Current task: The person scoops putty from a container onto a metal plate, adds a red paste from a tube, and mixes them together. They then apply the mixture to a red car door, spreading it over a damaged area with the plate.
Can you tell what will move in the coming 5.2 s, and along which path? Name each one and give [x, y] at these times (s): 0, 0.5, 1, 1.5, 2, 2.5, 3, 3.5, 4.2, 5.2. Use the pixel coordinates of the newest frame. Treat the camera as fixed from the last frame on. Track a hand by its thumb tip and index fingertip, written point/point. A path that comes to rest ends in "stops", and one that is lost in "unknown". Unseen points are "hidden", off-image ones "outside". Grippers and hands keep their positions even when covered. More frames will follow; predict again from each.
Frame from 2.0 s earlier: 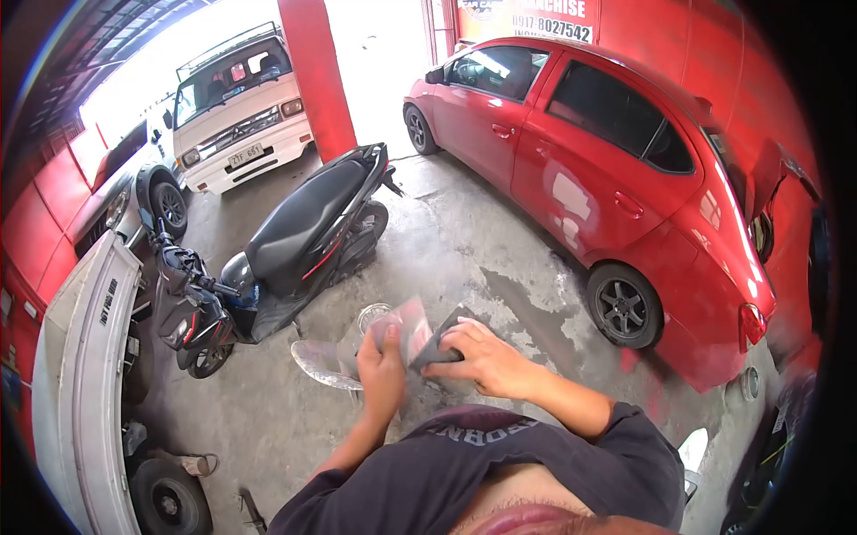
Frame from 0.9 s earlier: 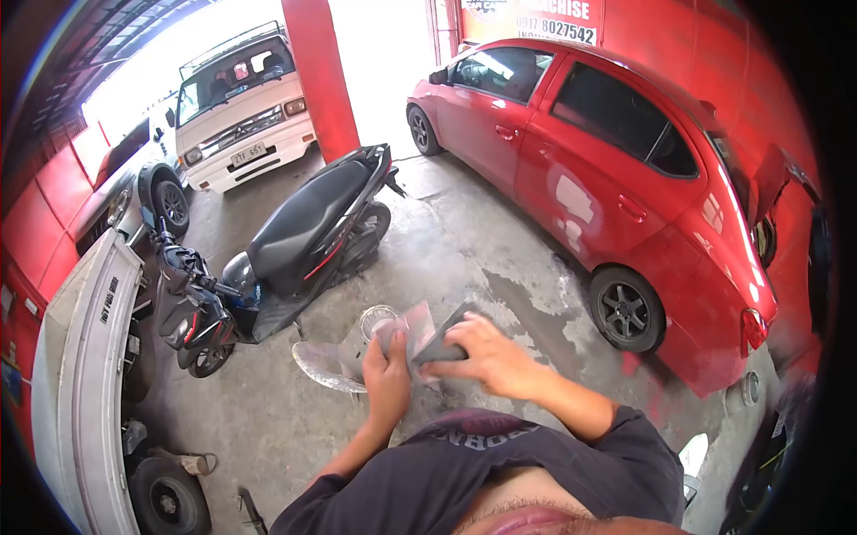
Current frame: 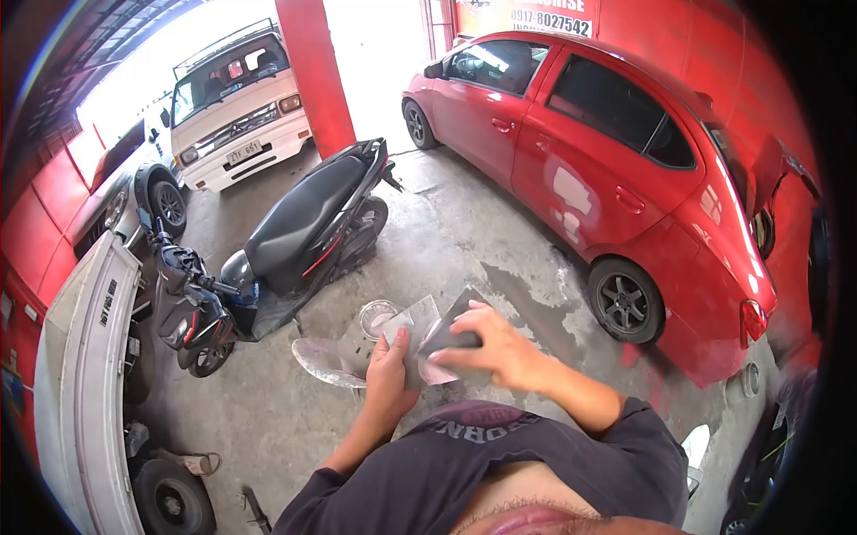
small metal putty spreader: [414, 334] [407, 327] [396, 334] [385, 337] [401, 333] [404, 334] [415, 341] [412, 351] [413, 328] [423, 347]
large dark metal plate: [455, 329] [455, 348] [462, 351] [471, 351] [451, 349] [448, 341] [457, 321] [475, 322] [462, 344] [482, 321]
left hand: [397, 330]/[409, 324] [392, 328]/[399, 318] [385, 330]/[390, 322] [372, 328]/[378, 323] [387, 330]/[393, 325] [387, 333]/[395, 331] [394, 336]/[401, 332] [393, 335]/[403, 331] [399, 328]/[404, 322] [409, 337]/[414, 332]
right hand: [491, 366]/[446, 355] [488, 373]/[442, 365] [487, 377]/[442, 375] [478, 381]/[438, 378] [475, 372]/[440, 368] [476, 369]/[440, 363] [477, 362]/[439, 351] [491, 356]/[452, 343] [490, 369]/[449, 365] [504, 355]/[467, 343]

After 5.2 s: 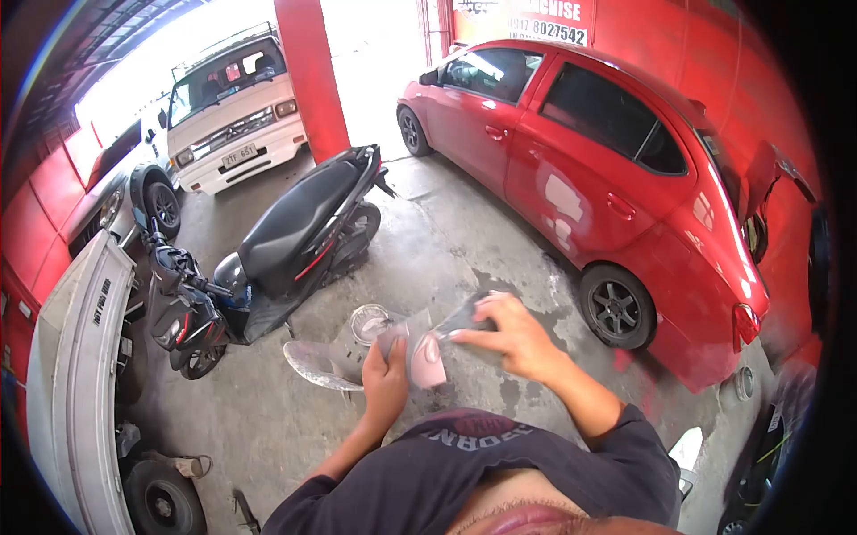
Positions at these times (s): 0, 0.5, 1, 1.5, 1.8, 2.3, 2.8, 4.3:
small metal putty spreader: [411, 346] [406, 348] [416, 340] [414, 330] [406, 325] [422, 344] [408, 348] [399, 328]
large dark metal plate: [469, 321] [476, 324] [463, 322] [452, 347] [446, 339] [460, 319] [476, 316] [455, 348]
left hand: [397, 337]/[402, 332] [391, 332]/[402, 328] [398, 330]/[409, 324] [400, 326]/[406, 319] [392, 326]/[400, 325] [403, 332]/[408, 330] [390, 331]/[399, 326] [385, 324]/[392, 319]
right hand: [491, 355]/[454, 342] [494, 355]/[457, 338] [493, 360]/[454, 344] [483, 371]/[446, 364] [478, 373]/[442, 366] [486, 359]/[446, 345] [490, 350]/[454, 335] [480, 373]/[446, 367]

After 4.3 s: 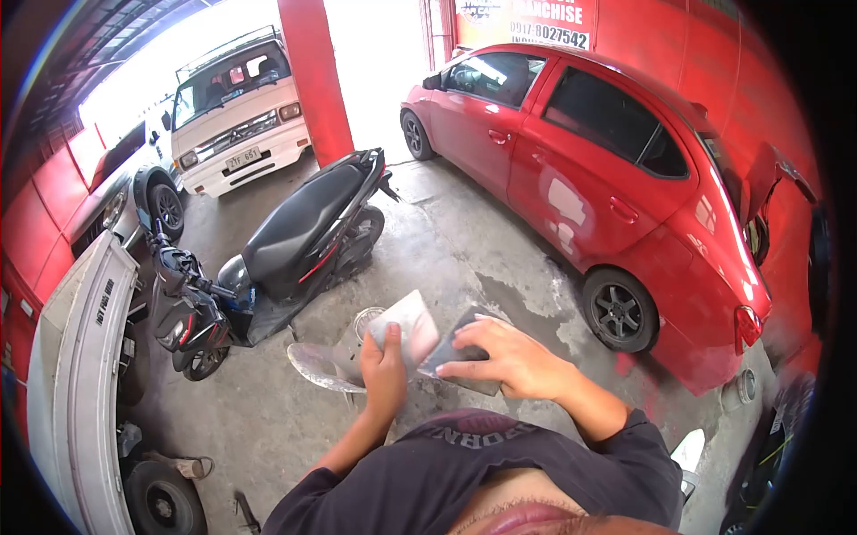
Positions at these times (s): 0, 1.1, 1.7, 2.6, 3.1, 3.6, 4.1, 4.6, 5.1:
large dark metal plate: [461, 349] [467, 348] [477, 350] [468, 308] [481, 306] [458, 322] [452, 349] [490, 307] [479, 316]
right hand: [485, 373]/[451, 368] [488, 380]/[447, 370] [490, 378]/[448, 372] [494, 346]/[460, 327] [495, 342]/[467, 324] [483, 360]/[450, 345] [480, 376]/[443, 371] [498, 333]/[492, 294] [499, 337]/[470, 311]

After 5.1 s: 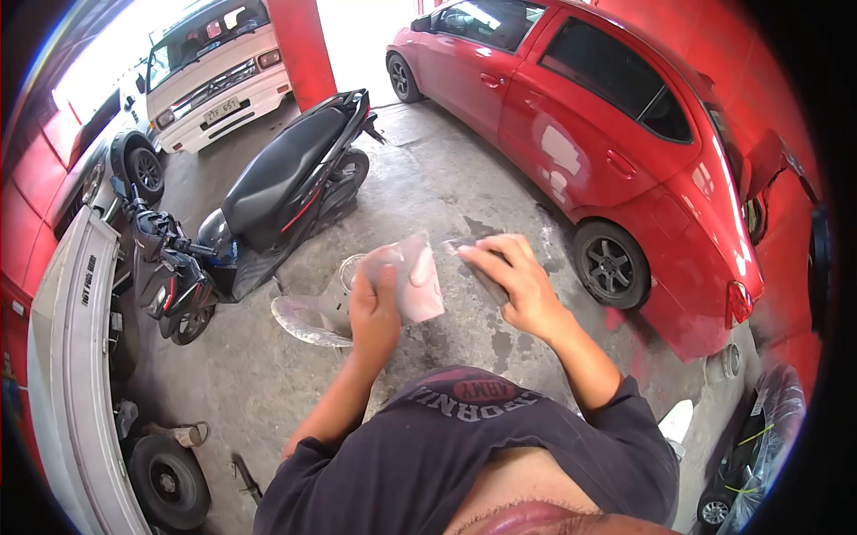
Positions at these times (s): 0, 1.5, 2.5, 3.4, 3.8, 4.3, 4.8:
small metal putty spreader: [403, 277] [395, 285] [403, 292] [381, 276] [387, 272] [398, 281] [400, 289]
large dark metal plate: [479, 270] [446, 310] [474, 262] [449, 307] [438, 283] [444, 271] [473, 258]
left hand: [387, 266]/[393, 257] [382, 278]/[387, 268] [386, 279]/[395, 270] [365, 271]/[373, 260] [376, 269]/[381, 257] [379, 275]/[384, 266] [386, 276]/[393, 266]
right hand: [501, 294]/[470, 264] [474, 337]/[435, 329] [486, 299]/[450, 281] [476, 337]/[433, 332] [469, 320]/[428, 312] [476, 314]/[438, 300] [487, 293]/[451, 274]

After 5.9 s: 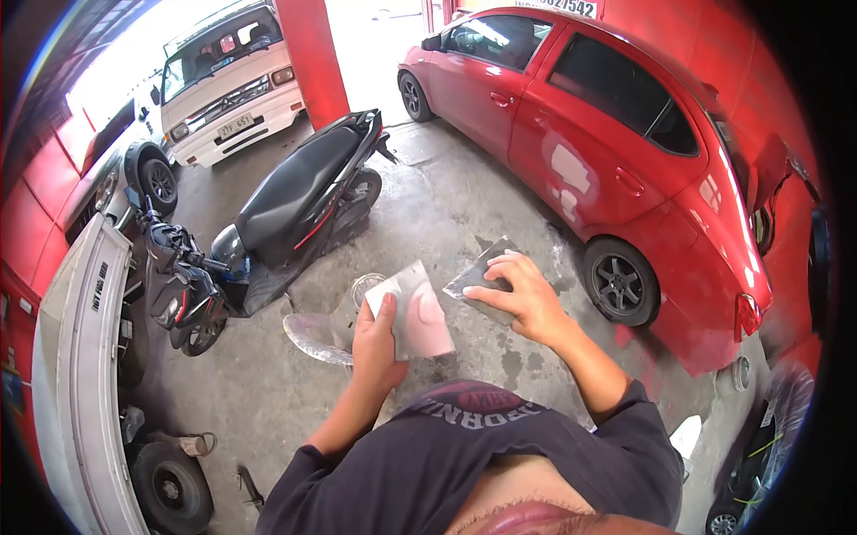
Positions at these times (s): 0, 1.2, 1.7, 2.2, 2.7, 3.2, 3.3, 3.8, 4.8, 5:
small metal putty spreader: [410, 312] [414, 281] [430, 301] [405, 301] [437, 271] [426, 296] [425, 294] [417, 285] [407, 291] [404, 292]
large dark metal plate: [487, 281] [466, 325] [460, 299] [495, 266] [484, 328] [500, 269] [498, 270] [493, 281] [452, 313] [465, 325]
left hand: [392, 294]/[401, 282] [387, 269]/[390, 264] [438, 286]/[459, 284] [388, 265]/[407, 294] [445, 261]/[448, 267] [403, 279]/[411, 277] [403, 279]/[409, 275] [403, 272]/[411, 266] [395, 290]/[399, 283] [390, 285]/[396, 276]
right hand: [501, 317]/[470, 299] [482, 339]/[467, 299] [451, 325]/[445, 296] [501, 264]/[501, 244] [473, 301]/[452, 314] [509, 276]/[503, 257] [507, 284]/[500, 259] [511, 304]/[488, 278] [483, 347]/[445, 333] [490, 351]/[451, 342]

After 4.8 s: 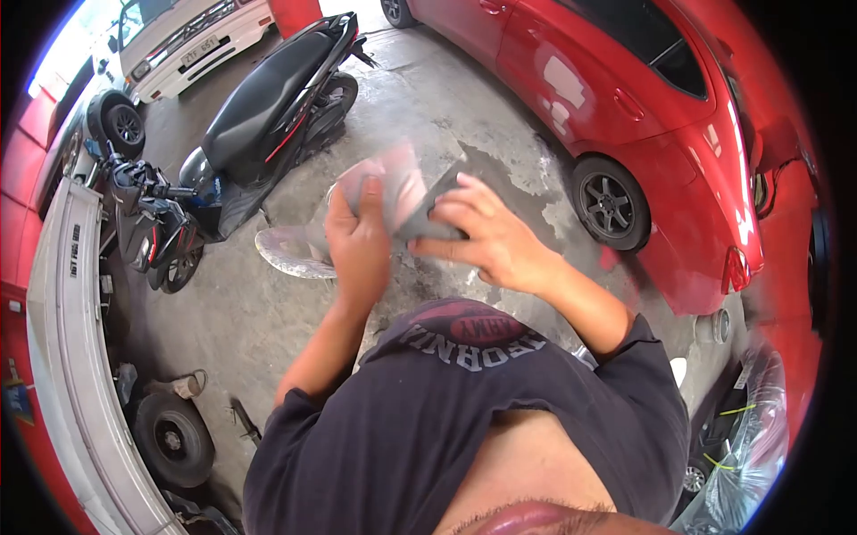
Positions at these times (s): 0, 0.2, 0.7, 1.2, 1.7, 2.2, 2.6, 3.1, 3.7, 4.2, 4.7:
small metal putty spreader: [384, 189] [380, 189] [376, 194] [374, 179] [366, 179] [382, 208] [399, 229] [384, 190] [390, 167] [399, 175] [405, 203]
large dark metal plate: [439, 214] [456, 229] [471, 216] [506, 174] [482, 201] [478, 206] [475, 207] [505, 185] [461, 239] [452, 200] [478, 171]
left hand: [369, 188]/[374, 180] [362, 182]/[370, 170] [366, 178]/[368, 169] [346, 167]/[368, 155] [355, 166]/[372, 189] [356, 177]/[380, 204] [358, 201]/[388, 215] [344, 178]/[370, 166] [355, 158]/[365, 144] [387, 164]/[394, 163] [379, 181]/[392, 172]
right hand: [477, 257]/[432, 239] [486, 263]/[439, 251] [485, 258]/[439, 246] [512, 207]/[501, 142] [502, 209]/[486, 184] [501, 208]/[477, 186] [502, 206]/[478, 187] [515, 213]/[526, 160] [482, 262]/[453, 225] [479, 235]/[435, 210] [497, 234]/[462, 197]

